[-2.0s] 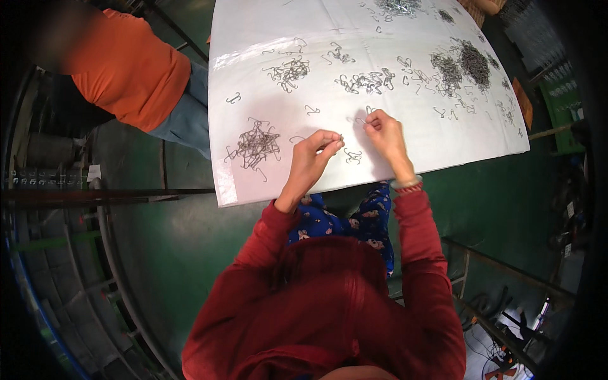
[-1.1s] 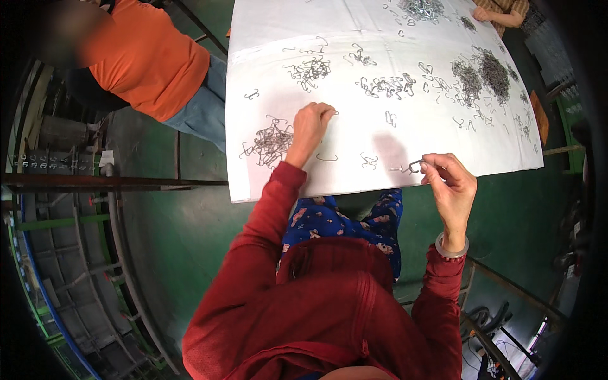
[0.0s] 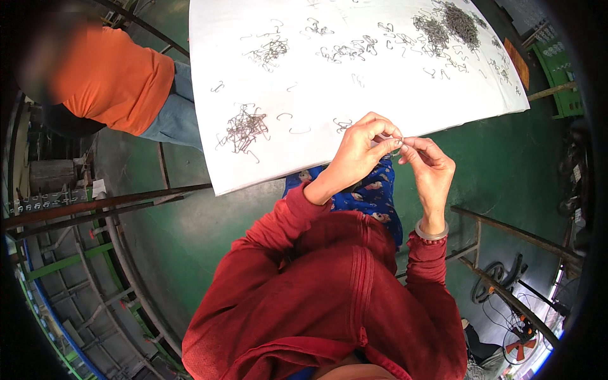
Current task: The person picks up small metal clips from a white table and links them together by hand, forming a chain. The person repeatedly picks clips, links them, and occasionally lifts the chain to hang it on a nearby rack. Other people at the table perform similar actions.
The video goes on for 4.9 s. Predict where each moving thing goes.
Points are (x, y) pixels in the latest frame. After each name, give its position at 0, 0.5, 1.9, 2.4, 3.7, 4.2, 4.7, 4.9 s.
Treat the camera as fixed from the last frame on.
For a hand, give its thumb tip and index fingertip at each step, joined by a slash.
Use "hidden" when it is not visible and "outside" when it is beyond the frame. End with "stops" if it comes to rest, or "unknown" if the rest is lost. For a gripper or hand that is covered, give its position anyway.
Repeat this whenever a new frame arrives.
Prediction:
chain of linked metal clips: (398, 147) (396, 150) (402, 155) (417, 161) (411, 166) (414, 163) (410, 169) (406, 170)
flat metal C-clip: (361, 82) (361, 82) (422, 151) (439, 154) (425, 159) (419, 160) hidden hidden
thin wire S-hook: (291, 87) (291, 87) (291, 87) (311, 97) (352, 93) (417, 156) hidden hidden
left hand: (396, 141)/(397, 136) (392, 151)/(392, 147) (341, 110)/(342, 100) (310, 102)/(310, 102) (348, 96)/(349, 98) (411, 157)/(412, 153) (403, 166)/(403, 161) (400, 168)/(400, 163)
right hand: (404, 147)/(403, 140) (381, 91)/(382, 89) (421, 159)/(436, 154) (439, 163)/(454, 152) (423, 170)/(437, 157) (410, 170)/(424, 159) (406, 123)/(405, 117) (368, 88)/(369, 86)

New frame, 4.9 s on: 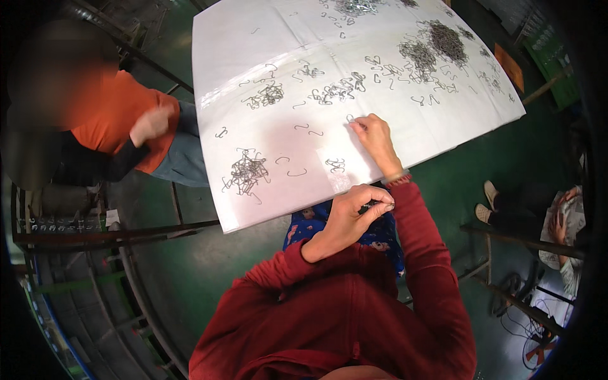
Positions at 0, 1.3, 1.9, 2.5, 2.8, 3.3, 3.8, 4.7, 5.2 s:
chain of linked metal clips: (391, 206) (391, 198) (389, 209) (390, 202) (394, 199) (391, 200) (401, 204) (399, 193) (397, 194)
flat metal C-clip: (351, 120) (399, 195) (391, 205) (391, 199) hidden hidden hidden hidden hidden
thin wire S-hook: (301, 125) (301, 125) (336, 134) (389, 195) hidden hidden hidden hidden hidden
flat metal C-clip: hidden hidden hidden hidden hidden (358, 101) (398, 154) (408, 189) (403, 187)
left hand: (385, 205)/(386, 200) (347, 160)/(350, 150) (328, 142)/(329, 137) (386, 201)/(384, 195) (388, 201)/(387, 194) (383, 203)/(386, 198) (393, 209)/(394, 200) (385, 193)/(386, 171) (309, 129)/(310, 128)
right hand: (359, 126)/(360, 124) (408, 193)/(409, 187) (400, 205)/(398, 195) (392, 204)/(393, 195) (398, 139)/(394, 133) (360, 104)/(358, 100) (406, 151)/(405, 135) (420, 188)/(418, 179) (413, 188)/(412, 176)

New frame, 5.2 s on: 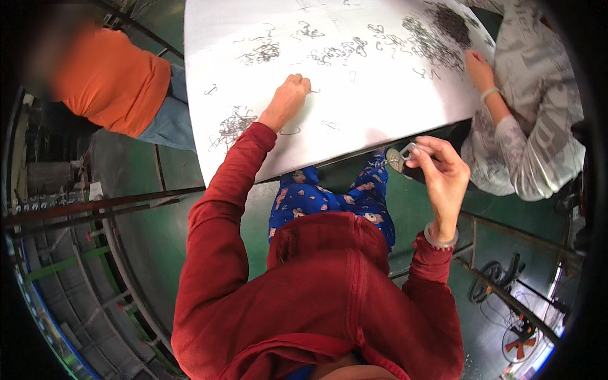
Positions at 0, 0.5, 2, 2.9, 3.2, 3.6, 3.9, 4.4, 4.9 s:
thin wire S-hook: (313, 91) (403, 156) hidden hidden hidden hidden hidden hidden hidden
flat metal C-clip: (352, 76) (352, 76) (416, 161) (412, 152) (406, 150) (404, 150) (405, 156) hidden hidden
thin wire S-hook: (296, 64) (296, 64) (296, 64) (297, 64) (308, 67) (399, 151) (403, 151) hidden hidden
left hand: (306, 89)/(306, 88) (397, 161)/(399, 156) (393, 163)/(396, 155) (292, 62)/(290, 62) (305, 73)/(305, 70) (390, 154)/(391, 150) (398, 154)/(397, 147) (397, 163)/(399, 158) (389, 165)/(390, 160)
right hand: (417, 152)/(417, 140) (409, 160)/(410, 152) (418, 158)/(429, 133) (411, 157)/(424, 143) (406, 156)/(419, 140) (401, 158)/(417, 147) (397, 165)/(414, 156) (371, 81)/(365, 72) (364, 64)/(362, 49)

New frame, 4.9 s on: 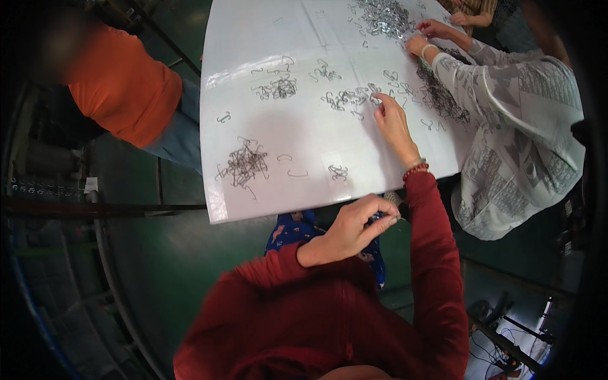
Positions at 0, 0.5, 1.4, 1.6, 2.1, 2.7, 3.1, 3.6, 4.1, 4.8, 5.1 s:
chain of linked metal clips: (399, 218) (403, 222) (406, 214) (407, 212) (394, 212) (398, 218) (387, 216) (391, 218) (397, 212) stops
flat metal C-clip: (357, 115) (359, 117) (413, 213) (416, 207) (419, 213) (422, 214) (422, 219) (412, 212) (403, 206) hidden hidden
thin wire S-hook: hidden hidden hidden hidden hidden (311, 128) (311, 128) (321, 132) (400, 210) hidden hidden
left hand: (389, 219)/(390, 214) (395, 224)/(397, 218) (403, 214)/(404, 207) (402, 217)/(403, 209) (284, 88)/(283, 86) (329, 154)/(329, 153) (331, 156)/(331, 152) (321, 132)/(319, 129) (393, 210)/(394, 205) (390, 212)/(392, 209) (389, 214)/(392, 210)
right hand: (375, 112)/(375, 96) (369, 123)/(367, 118) (418, 222)/(430, 208) (418, 216)/(436, 205) (420, 220)/(441, 211) (424, 222)/(445, 212) (423, 226)/(444, 216) (412, 221)/(428, 212) (397, 215)/(412, 208) (367, 113)/(368, 112) (355, 106)/(356, 103)

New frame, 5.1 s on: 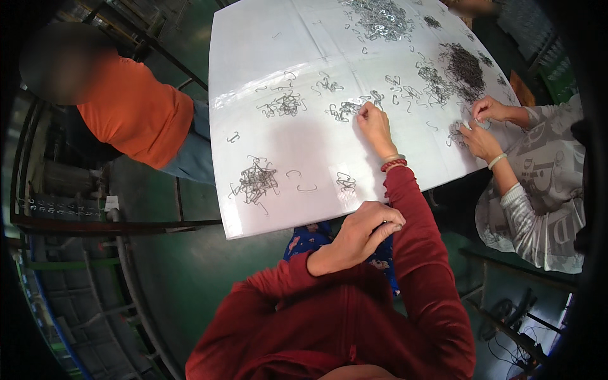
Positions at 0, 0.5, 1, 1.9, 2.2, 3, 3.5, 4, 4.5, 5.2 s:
chain of linked metal clips: (403, 225) (408, 214) (413, 215) (398, 223) (400, 219) (410, 220) (398, 228) (402, 237) (411, 242) (410, 257)
flat metal C-clip: (360, 111) (427, 212) (419, 212) (426, 209) (418, 203) hidden hidden hidden hidden hidden
thin wire S-hook: hidden hidden hidden (284, 103) (398, 183) hidden hidden hidden hidden hidden
flat metal C-clip: hidden hidden hidden hidden hidden hidden hidden (350, 107) (382, 119) (409, 128)
left hand: (394, 226)/(397, 222) (403, 214)/(405, 208) (408, 219)/(411, 203) (283, 107)/(283, 105) (388, 183)/(391, 176) (400, 220)/(403, 216) (391, 232)/(392, 226) (396, 237)/(399, 233) (406, 242)/(407, 236) (406, 256)/(407, 251)
right hand: (360, 115)/(361, 112) (432, 210)/(429, 201) (429, 210)/(429, 207) (436, 208)/(435, 199) (426, 202)/(425, 192) (399, 154)/(395, 145) (356, 128)/(354, 126) (355, 124)/(352, 121) (393, 128)/(385, 120) (415, 132)/(411, 127)

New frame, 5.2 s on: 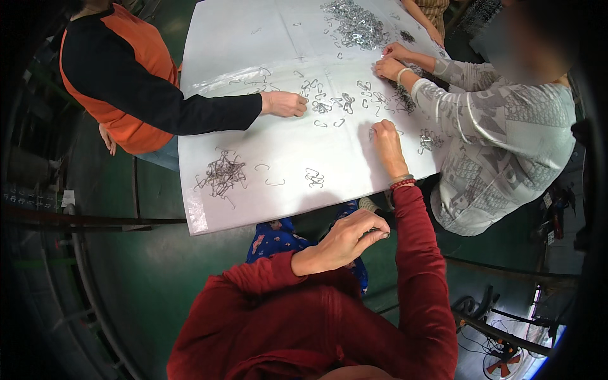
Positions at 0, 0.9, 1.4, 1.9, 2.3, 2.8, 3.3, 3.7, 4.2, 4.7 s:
chain of linked metal clips: (387, 236) (386, 225) (385, 215) (384, 201) (369, 203) (360, 203) (383, 205) (403, 201) (445, 202) (495, 299)
flat metal C-clip: (372, 130) (377, 151) (379, 154) (389, 197) (389, 202) (394, 203) (396, 195) (412, 192) hidden hidden
thin wire S-hook: hidden hidden hidden hidden hidden hidden (333, 136) (410, 189) (469, 181) (525, 273)
left hand: (382, 235)/(383, 229) (380, 225)/(382, 220) (378, 215)/(381, 211) (379, 202)/(380, 196) (367, 205)/(372, 194) (274, 105)/(265, 102) (331, 141)/(331, 141) (405, 189)/(408, 187) (452, 192)/(464, 183) (531, 271)/(531, 271)
right hand: (377, 134)/(374, 129) (380, 155)/(380, 150) (381, 160)/(380, 154) (389, 202)/(396, 196) (387, 204)/(396, 202) (392, 207)/(402, 208) (396, 204)/(404, 201) (407, 201)/(416, 197) (456, 217)/(469, 207) (517, 274)/(528, 275)

